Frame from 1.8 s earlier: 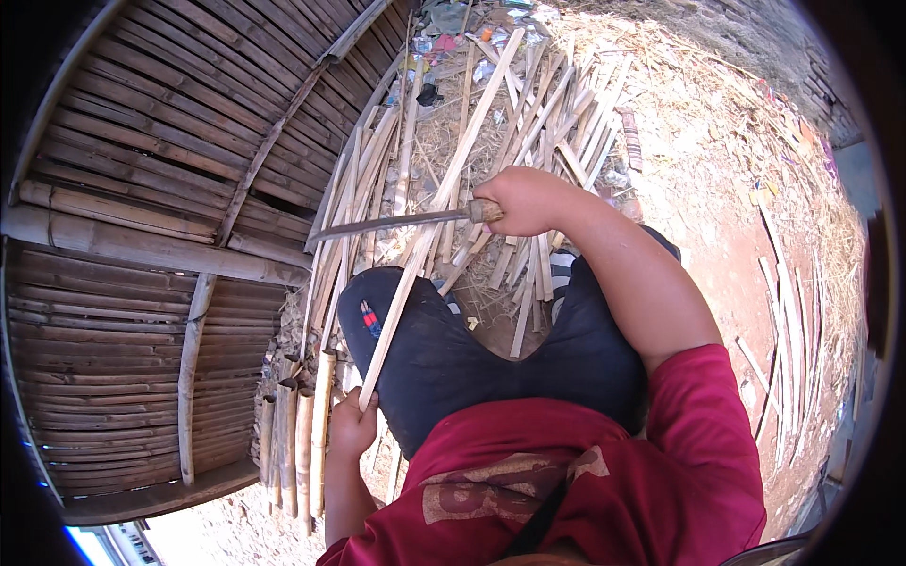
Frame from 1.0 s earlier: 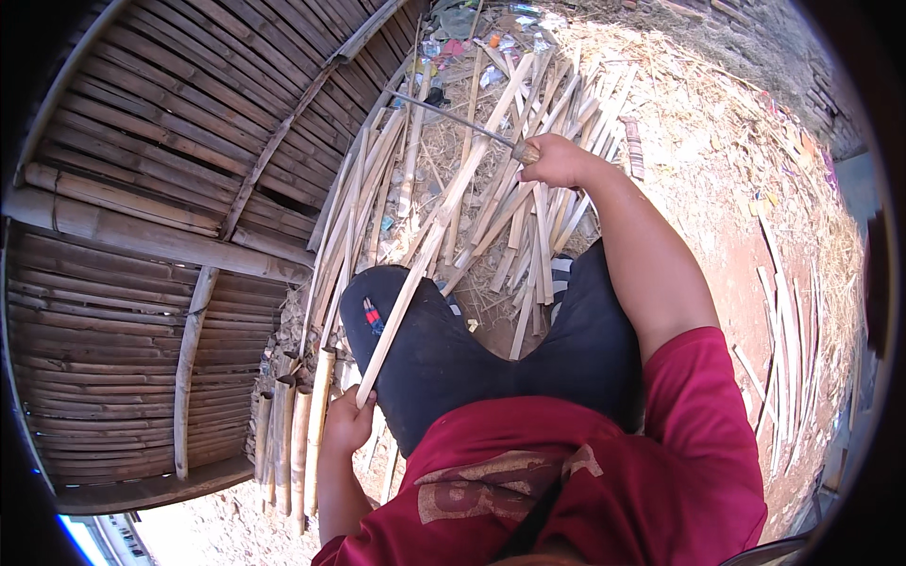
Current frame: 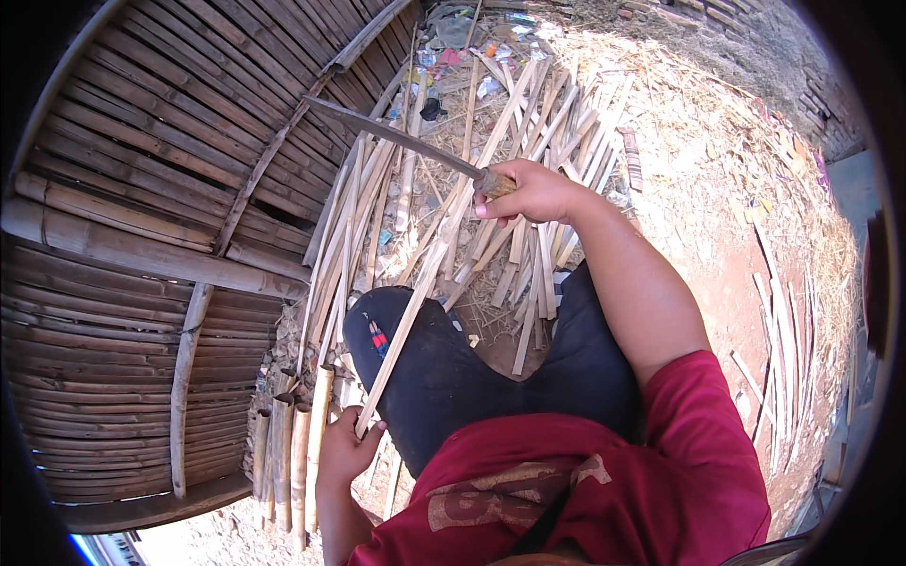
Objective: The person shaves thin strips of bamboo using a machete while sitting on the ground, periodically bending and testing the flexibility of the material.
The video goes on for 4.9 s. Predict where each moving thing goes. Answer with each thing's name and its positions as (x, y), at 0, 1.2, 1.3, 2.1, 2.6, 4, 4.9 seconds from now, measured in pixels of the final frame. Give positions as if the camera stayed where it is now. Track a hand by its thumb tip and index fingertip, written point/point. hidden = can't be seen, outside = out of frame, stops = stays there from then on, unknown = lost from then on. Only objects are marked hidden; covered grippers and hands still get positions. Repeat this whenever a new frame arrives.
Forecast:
machete: (432, 153) (395, 155) (398, 155) (484, 110) (471, 120) (390, 174) (416, 215)
long bamboo strip: (442, 243) (405, 251) (408, 250) (472, 208) (455, 231) (427, 264) (417, 257)
left hand: (383, 425)/(367, 418) (471, 455)/(484, 429) (480, 452)/(489, 426) outside/(394, 529) unknown
right hand: (480, 213)/(483, 204) (421, 205)/(425, 203) (422, 204)/(427, 201) (490, 175)/(491, 173) (489, 182)/(489, 178) (438, 240)/(430, 217) (486, 230)/(487, 207)

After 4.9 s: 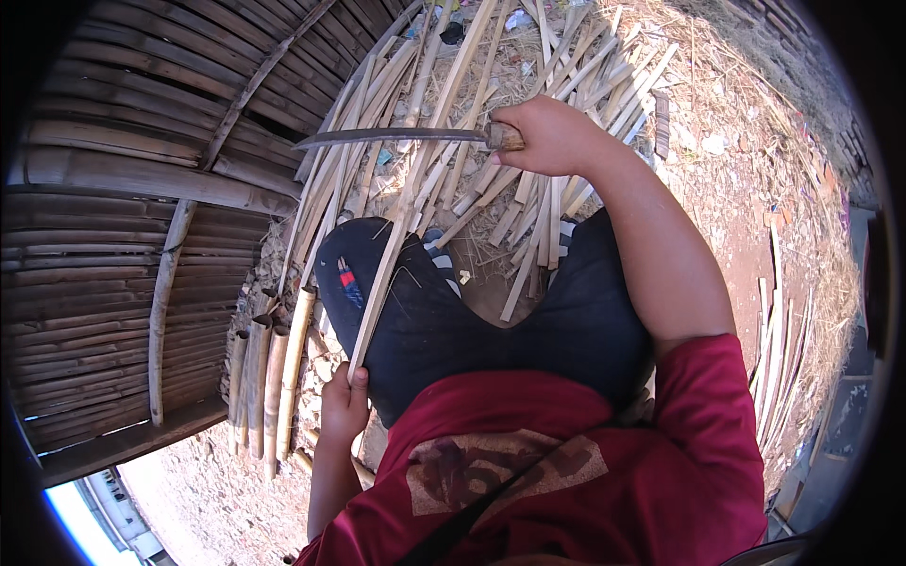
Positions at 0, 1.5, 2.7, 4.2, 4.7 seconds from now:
machete: (418, 133) (391, 198) (443, 74) (475, 60) (401, 104)
long bamboo strip: (413, 181) (381, 182) (404, 167) hidden (281, 131)
left hand: (362, 368)/(361, 384) (358, 360)/(362, 377) (99, 342)/(153, 246) unknown
right hand: (496, 161)/(500, 135) (472, 185)/(470, 173) (448, 126)/(454, 125) (480, 106)/(492, 100) (419, 145)/(439, 131)

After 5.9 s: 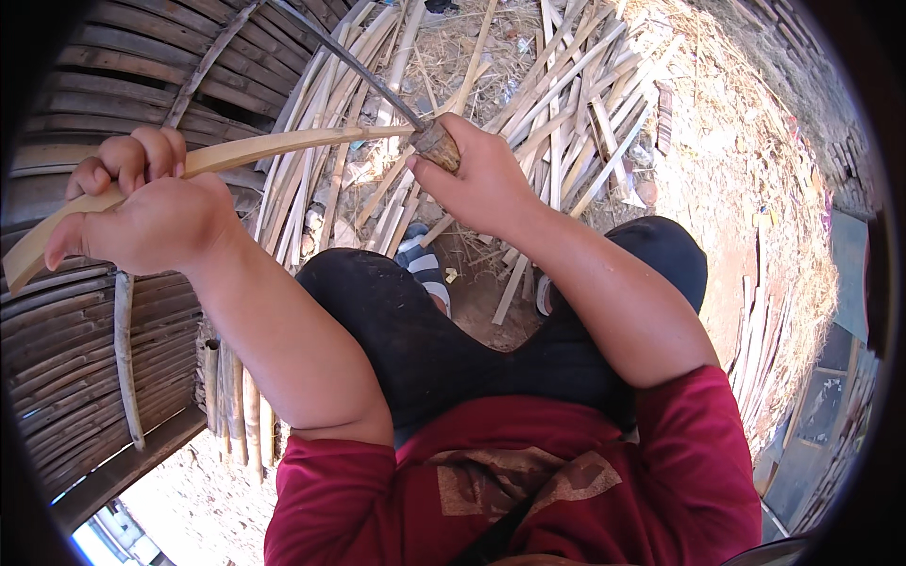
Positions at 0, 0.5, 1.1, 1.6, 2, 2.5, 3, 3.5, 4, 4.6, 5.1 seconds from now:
machete: (385, 95) (371, 86) (397, 143) (395, 151) (419, 84) (425, 80) (394, 140) (392, 139) (419, 75) (398, 138) (417, 100)
left hand: (47, 285)/(107, 168) (47, 284)/(106, 171) (47, 275)/(109, 164) (50, 280)/(111, 167) (48, 288)/(109, 166) (49, 282)/(113, 163) (54, 272)/(111, 157) (57, 284)/(119, 142) (63, 272)/(125, 141) (65, 264)/(123, 139) (67, 261)/(125, 140)
right hand: (416, 171)/(435, 156) (413, 169)/(430, 152) (426, 197)/(440, 196) (432, 202)/(447, 185) (412, 158)/(429, 146) (426, 156)/(436, 135) (439, 197)/(449, 190) (430, 190)/(441, 172) (421, 158)/(425, 143) (431, 202)/(440, 197) (428, 179)/(439, 156)

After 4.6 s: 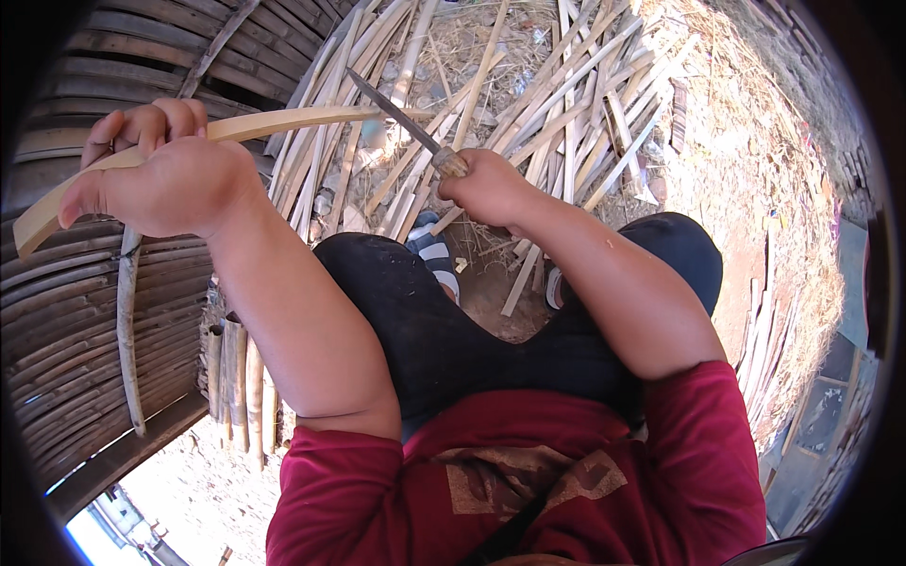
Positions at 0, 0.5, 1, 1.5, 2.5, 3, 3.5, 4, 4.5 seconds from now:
machete: (411, 125) (432, 85) (413, 126) (440, 58) (413, 134) (411, 87) (408, 122) (414, 134) (410, 132)
long bamboo strip: (272, 122) (264, 125) (258, 129) (257, 132) (254, 132) (254, 132) (257, 129) (259, 129) (239, 140)
left hand: (63, 248)/(127, 119) (65, 245)/(129, 120) (68, 245)/(126, 129) (72, 244)/(125, 134) (71, 238)/(129, 130) (72, 237)/(129, 130) (71, 237)/(127, 129) (65, 239)/(127, 132) (31, 261)/(77, 178)
right hand: (444, 190)/(453, 185) (442, 165)/(453, 143) (444, 178)/(467, 163) (455, 134)/(481, 124) (463, 193)/(474, 180) (448, 174)/(462, 156) (449, 184)/(467, 175) (459, 197)/(472, 181) (462, 189)/(471, 175)

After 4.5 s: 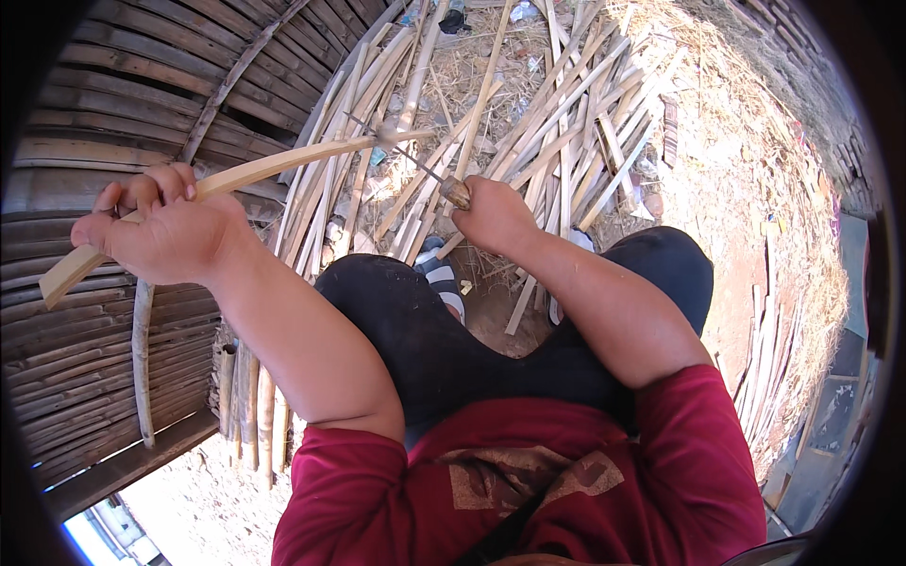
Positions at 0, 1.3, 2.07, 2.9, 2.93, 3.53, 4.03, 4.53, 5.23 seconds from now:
machete: (415, 161) (403, 167) (414, 173) (440, 196) (434, 196) (401, 269) (417, 191) (431, 176) (436, 160)
long bamboo strip: (269, 166) (341, 269) (346, 208) (414, 214) (411, 213) (410, 216) (403, 209) (397, 214) (393, 214)
left hand: (75, 247)/(122, 184) (292, 477)/(292, 454) (354, 420)/(351, 431) (360, 424)/(347, 433) (361, 425)/(348, 433) (365, 425)/(349, 426) (367, 423)/(351, 423) (364, 425)/(349, 426) (362, 428)/(346, 428)
right hand: (463, 213)/(471, 200) (499, 178)/(496, 161) (510, 184)/(526, 156) (538, 202)/(539, 178) (537, 203)/(537, 178) (499, 253)/(503, 223) (522, 215)/(519, 195) (536, 179)/(536, 161) (544, 170)/(542, 154)

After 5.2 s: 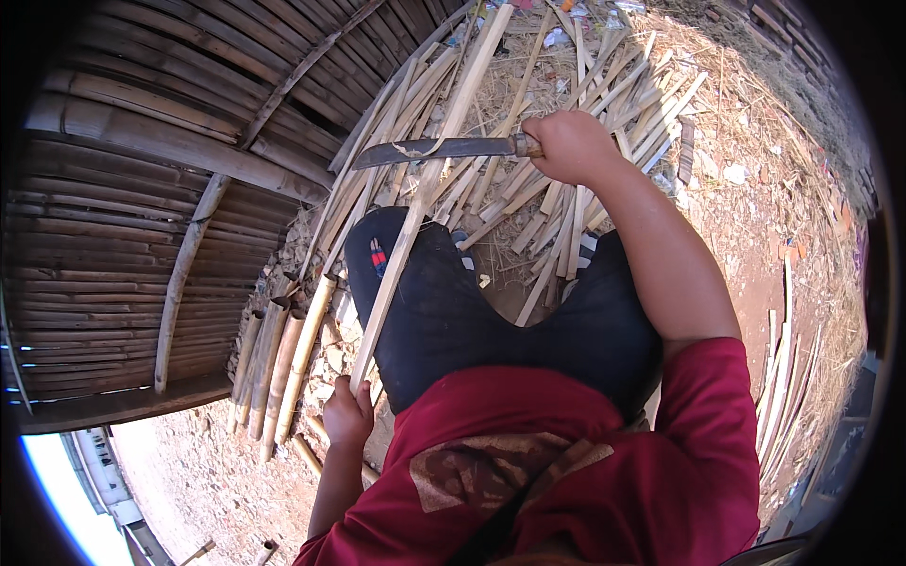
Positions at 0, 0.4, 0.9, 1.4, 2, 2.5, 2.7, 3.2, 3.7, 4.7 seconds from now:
machete: (456, 147) (415, 229) (565, 55) (429, 219) (429, 188) (426, 223) (455, 148) (469, 135) (442, 188) (436, 193)
left hand: (365, 385)/(350, 385) (366, 386)/(353, 385) (356, 399)/(344, 395) (363, 398)/(362, 402) (366, 390)/(354, 389) (358, 393)/(348, 385) (355, 390)/(344, 381) (353, 394)/(343, 381) (354, 395)/(344, 381) (370, 388)/(372, 405)
right hand: (543, 160)/(542, 147) (502, 209)/(499, 193) (573, 96)/(582, 87) (520, 194)/(515, 177) (521, 176)/(516, 159) (515, 203)/(514, 185) (535, 169)/(533, 154) (547, 157)/(544, 144) (532, 180)/(528, 165) (522, 187)/(520, 170)

